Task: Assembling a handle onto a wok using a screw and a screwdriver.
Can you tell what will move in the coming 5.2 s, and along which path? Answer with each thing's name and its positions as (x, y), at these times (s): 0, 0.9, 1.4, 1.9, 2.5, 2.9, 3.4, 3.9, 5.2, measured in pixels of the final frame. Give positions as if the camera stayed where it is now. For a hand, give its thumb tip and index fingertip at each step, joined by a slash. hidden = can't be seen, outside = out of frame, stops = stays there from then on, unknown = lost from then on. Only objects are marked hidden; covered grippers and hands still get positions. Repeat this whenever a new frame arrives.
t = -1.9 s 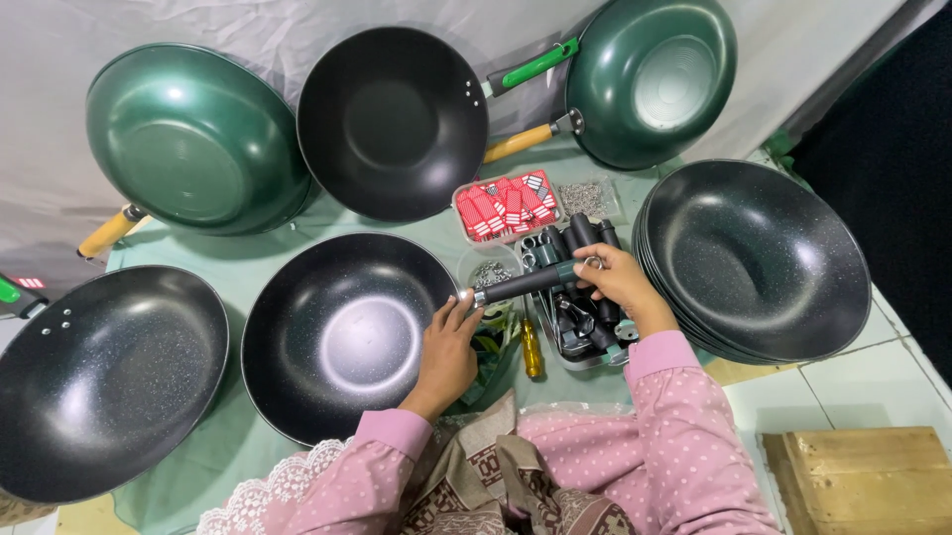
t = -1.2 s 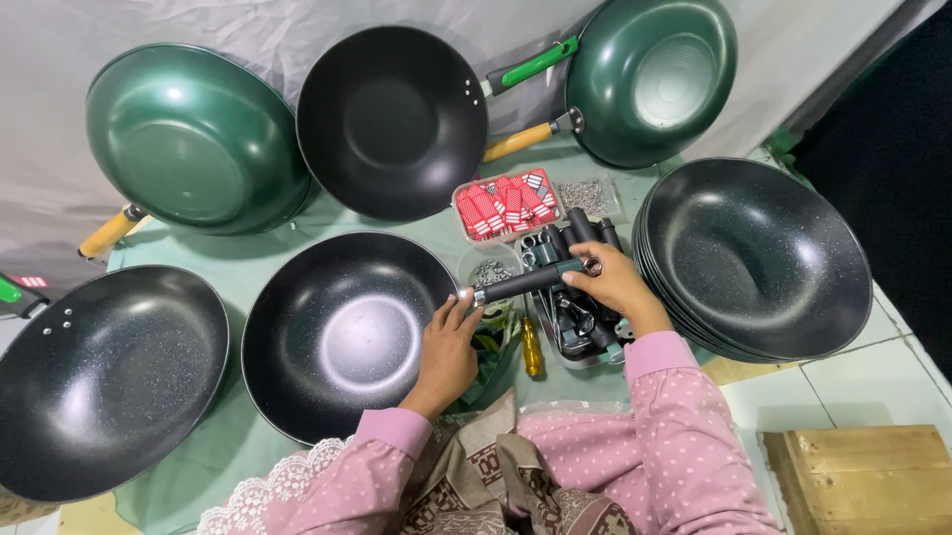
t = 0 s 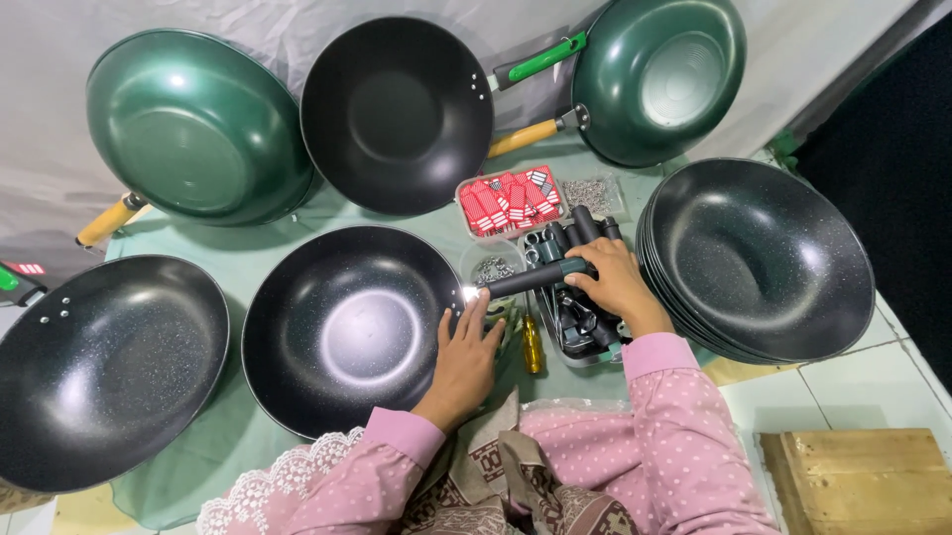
right hand: (569, 278)/(568, 260) (568, 286)/(568, 254) (570, 279)/(572, 258) (571, 281)/(570, 259) (600, 258)/(600, 247) stops

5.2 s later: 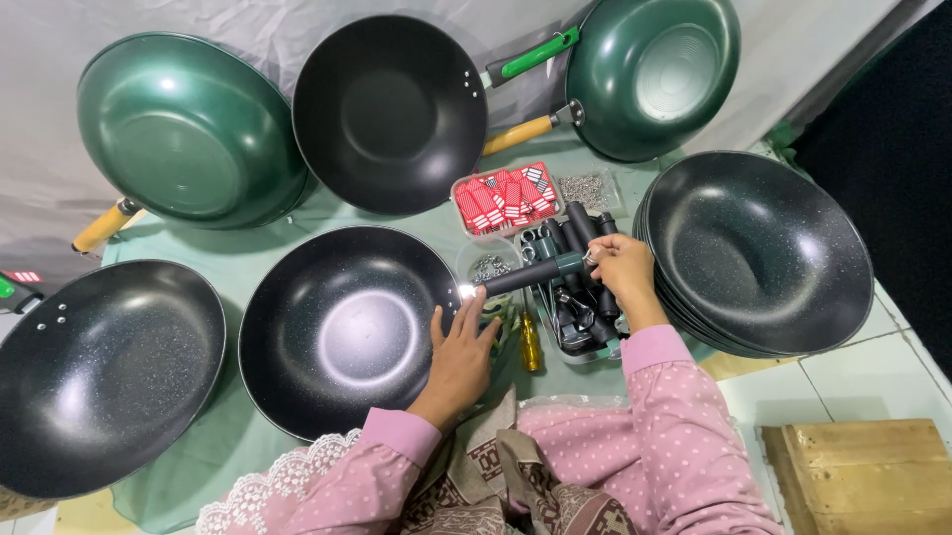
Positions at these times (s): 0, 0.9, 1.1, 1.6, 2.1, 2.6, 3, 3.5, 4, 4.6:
right hand: (597, 250)/(591, 248) (595, 250)/(592, 246) (596, 249)/(592, 247) (598, 250)/(593, 248) (595, 250)/(589, 248) (597, 249)/(590, 247) (592, 254)/(587, 249) (592, 253)/(587, 251) (572, 279)/(572, 248) (568, 274)/(562, 251)

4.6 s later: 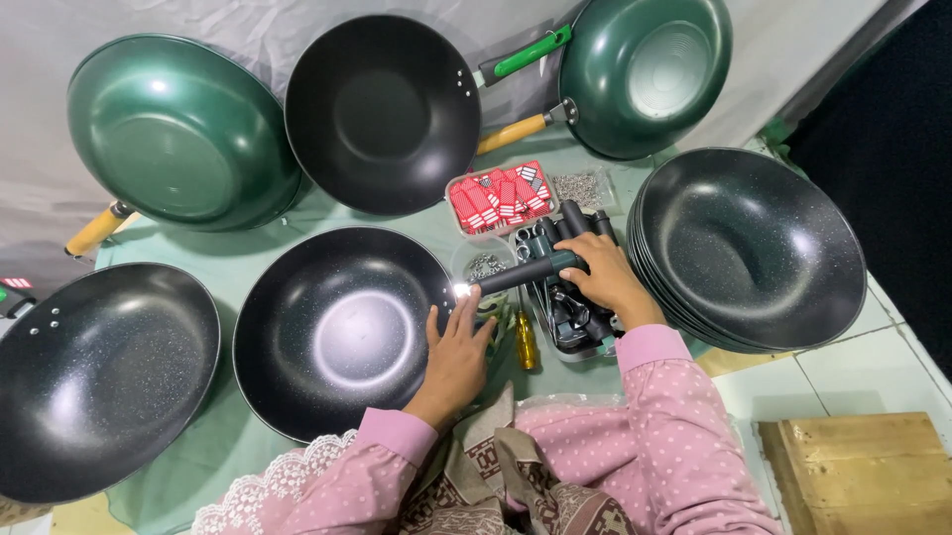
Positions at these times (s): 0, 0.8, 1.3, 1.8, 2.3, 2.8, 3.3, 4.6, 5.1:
right hand: (563, 272)/(557, 249) (560, 282)/(560, 252) (559, 278)/(559, 255) (560, 277)/(559, 253) (562, 281)/(562, 252) (559, 274)/(559, 253) (561, 274)/(563, 253) (583, 256)/(576, 237) (586, 250)/(576, 246)

